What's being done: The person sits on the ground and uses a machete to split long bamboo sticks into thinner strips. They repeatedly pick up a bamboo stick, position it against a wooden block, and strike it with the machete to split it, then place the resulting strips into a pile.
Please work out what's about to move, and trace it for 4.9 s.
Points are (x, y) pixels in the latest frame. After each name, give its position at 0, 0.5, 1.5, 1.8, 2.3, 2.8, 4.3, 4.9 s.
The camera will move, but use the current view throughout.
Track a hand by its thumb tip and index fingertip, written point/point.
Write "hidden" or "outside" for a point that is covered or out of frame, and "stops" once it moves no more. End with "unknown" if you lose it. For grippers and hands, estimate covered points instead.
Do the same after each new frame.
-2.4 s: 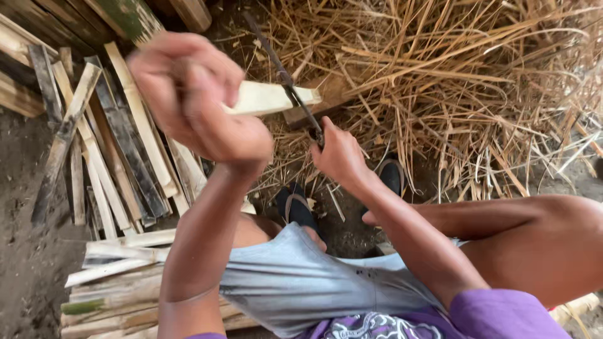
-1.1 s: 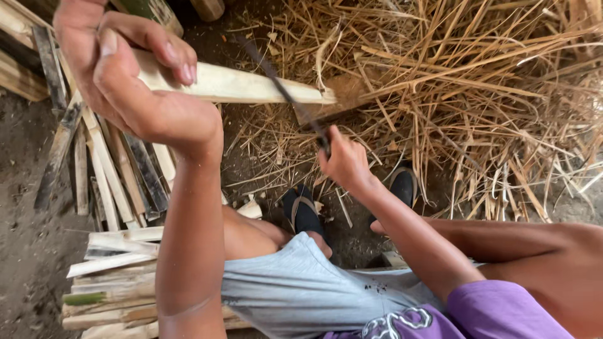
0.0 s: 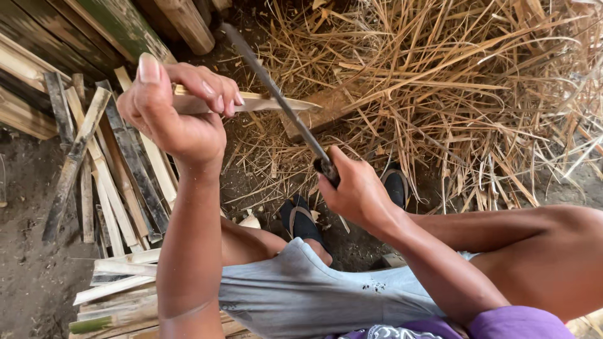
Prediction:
machete with dark blade and blue handle end: (285, 108) (282, 106) (335, 121) (279, 108) (304, 115) (335, 137) (312, 123) (293, 107)
wide cream-yellow bamboo strip: (240, 103) (223, 91) (204, 88) (214, 97) (204, 91) (228, 81) (220, 71) (198, 43)
left hand: (138, 66)/(203, 104) (103, 61)/(168, 90) (54, 54)/(120, 74) (98, 66)/(166, 80) (67, 65)/(133, 70) (177, 38)/(173, 26) (164, 15)/(156, 6) (214, 11)/(191, 10)
right hand: (321, 178)/(330, 167) (323, 167)/(330, 152) (341, 159)/(348, 147) (317, 171)/(324, 162) (317, 154)/(327, 130) (336, 165)/(344, 158) (329, 160)/(338, 140) (308, 160)/(312, 143)

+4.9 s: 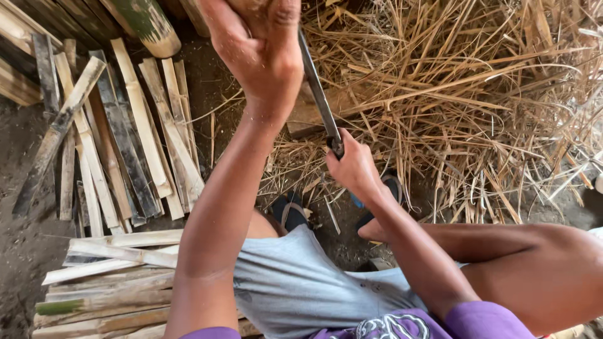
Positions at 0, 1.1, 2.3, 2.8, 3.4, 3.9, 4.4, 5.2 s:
machete with dark blade and blue handle end: (319, 97) (330, 112) (346, 122) (293, 97) (276, 99) (335, 112) (313, 106) (333, 103)
wide cream-yellow bamboo strip: (259, 14) (275, 58) (264, 51) (241, 69) (240, 68) (233, 57) (254, 70) (245, 44)
left hand: outside outside (251, 12)/(251, 12) (169, 19)/(187, 24) (164, 20)/(173, 16) (151, 9)/(174, 23) (198, 26)/(216, 48) (166, 3)/(202, 19)
right hand: (328, 151)/(333, 136) (340, 151)/(350, 131) (347, 165)/(356, 162) (311, 154)/(318, 147) (318, 148)/(324, 133) (332, 153)/(349, 134) (316, 146)/(323, 137) (326, 145)/(344, 125)

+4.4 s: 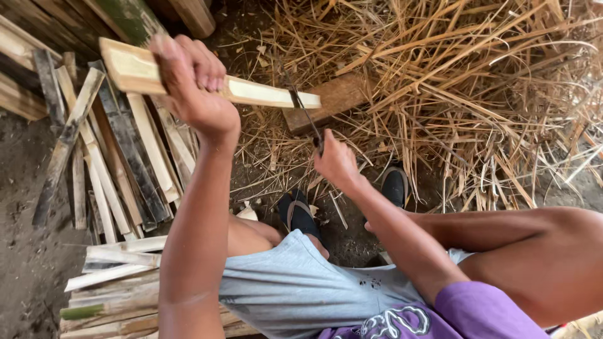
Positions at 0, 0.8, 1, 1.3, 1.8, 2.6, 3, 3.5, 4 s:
machete with dark blade and blue handle end: (305, 113) (327, 106) (336, 116) (292, 98) (307, 121) (335, 122) (332, 116) (338, 120) (342, 133)
wide cream-yellow bamboo strip: (234, 89) (221, 66) (231, 69) (245, 87) (234, 99) (245, 85) (248, 87) (234, 84) (230, 74)
left hand: (171, 54)/(194, 72) (134, 37)/(176, 45) (155, 44)/(189, 30) (201, 50)/(221, 61) (166, 29)/(187, 48) (196, 36)/(213, 67) (198, 43)/(214, 75) (173, 34)/(192, 64) (199, 26)/(198, 27)
right hand: (311, 153)/(317, 143) (323, 149)/(340, 127) (339, 153)/(345, 139) (317, 168)/(324, 160) (319, 162)/(332, 139) (338, 171)/(348, 158) (335, 169)/(345, 158) (342, 163)/(355, 144) (344, 169)/(356, 148)

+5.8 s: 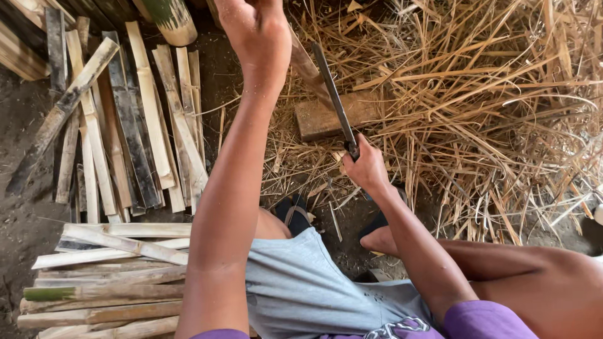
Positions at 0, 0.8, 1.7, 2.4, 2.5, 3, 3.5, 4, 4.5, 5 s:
machete with dark blade and blue handle end: (334, 99) (285, 100) (129, 220) (212, 125) (219, 117) (307, 94) (347, 114) (328, 94) (335, 100) (330, 104)
slightly curved whitish bamboo strip: hidden hidden (95, 254) (165, 136) (149, 121) (225, 108) (343, 88) (330, 76) (347, 92) (335, 87)
right hand: (344, 151)/(352, 143) (294, 153)/(300, 147) (180, 239)/(185, 232) (240, 165)/(250, 157) (247, 157)/(257, 150) (320, 143)/(332, 138) (353, 163)/(366, 158) (347, 176)/(356, 170) (348, 162)/(364, 140) (342, 156)/(351, 150)

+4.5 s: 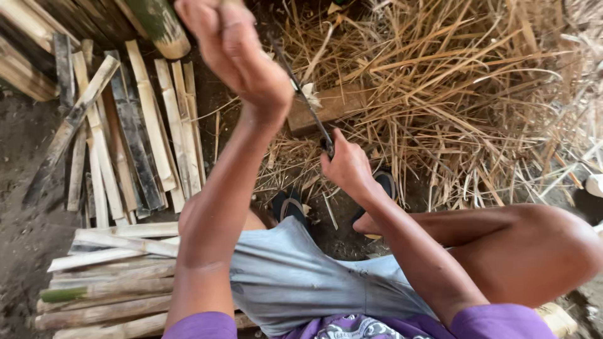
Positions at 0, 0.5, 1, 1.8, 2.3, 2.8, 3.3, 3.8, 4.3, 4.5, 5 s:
machete with dark blade and blue handle end: (303, 98) (304, 103) (312, 100) (296, 76) (301, 92) (284, 79) (303, 111) (342, 128) (312, 89) (316, 91) (324, 103)
slightly curved whitish bamboo strip: (296, 86) (282, 82) (290, 82) (291, 68) (264, 65) (253, 63) (236, 68) (258, 62) (294, 72) (295, 70) (264, 67)
left hand: (226, 12)/(239, 21) (212, 7)/(216, 13) (212, 7)/outside (262, 34)/(246, 32) (223, 21)/(201, 18) (213, 29)/(192, 28) (184, 14)/(181, 7) (153, 8)/(207, 28) (233, 19)/(259, 66) (231, 21)/(255, 61) (177, 10)/(212, 60)
right hand: (321, 156)/(335, 133) (320, 152)/(329, 146) (323, 147)/(334, 144) (319, 149)/(331, 136) (319, 152)/(331, 135) (311, 145)/(319, 132) (327, 153)/(336, 138) (345, 159)/(353, 156) (332, 167)/(343, 161) (337, 160)/(349, 148) (335, 159)/(343, 148)

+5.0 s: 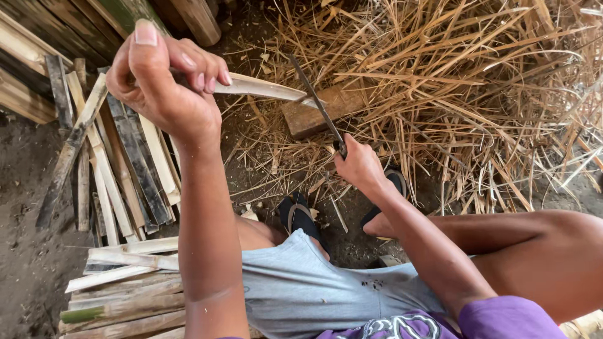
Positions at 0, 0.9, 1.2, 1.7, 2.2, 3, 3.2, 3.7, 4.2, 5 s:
machete with dark blade and blue handle end: (318, 105) (296, 101) (300, 102) (331, 118) (337, 121) (304, 101) (334, 126) (291, 80) (289, 87) (329, 117)
slightly curved whitish bamboo strip: (245, 86) (238, 83) (230, 82) (215, 82) (211, 58) (249, 68) (240, 71) (261, 80) (243, 72) (225, 66)
left hand: (139, 38)/(188, 84) (117, 21)/(177, 65) (111, 32)/(159, 65) (60, 28)/(120, 52) (137, 5)/outside (214, 9)/outside (197, 6)/(192, 0) (227, 7)/(221, 13) (194, 7)/(205, 30) (162, 14)/(159, 16)
right hand: (334, 163)/(342, 151) (314, 160)/(324, 148) (316, 158)/(324, 148) (335, 151)/(347, 133) (344, 156)/(351, 143) (333, 159)/(339, 146) (337, 160)/(352, 151) (315, 155)/(323, 149) (319, 149)/(325, 142) (334, 151)/(346, 141)

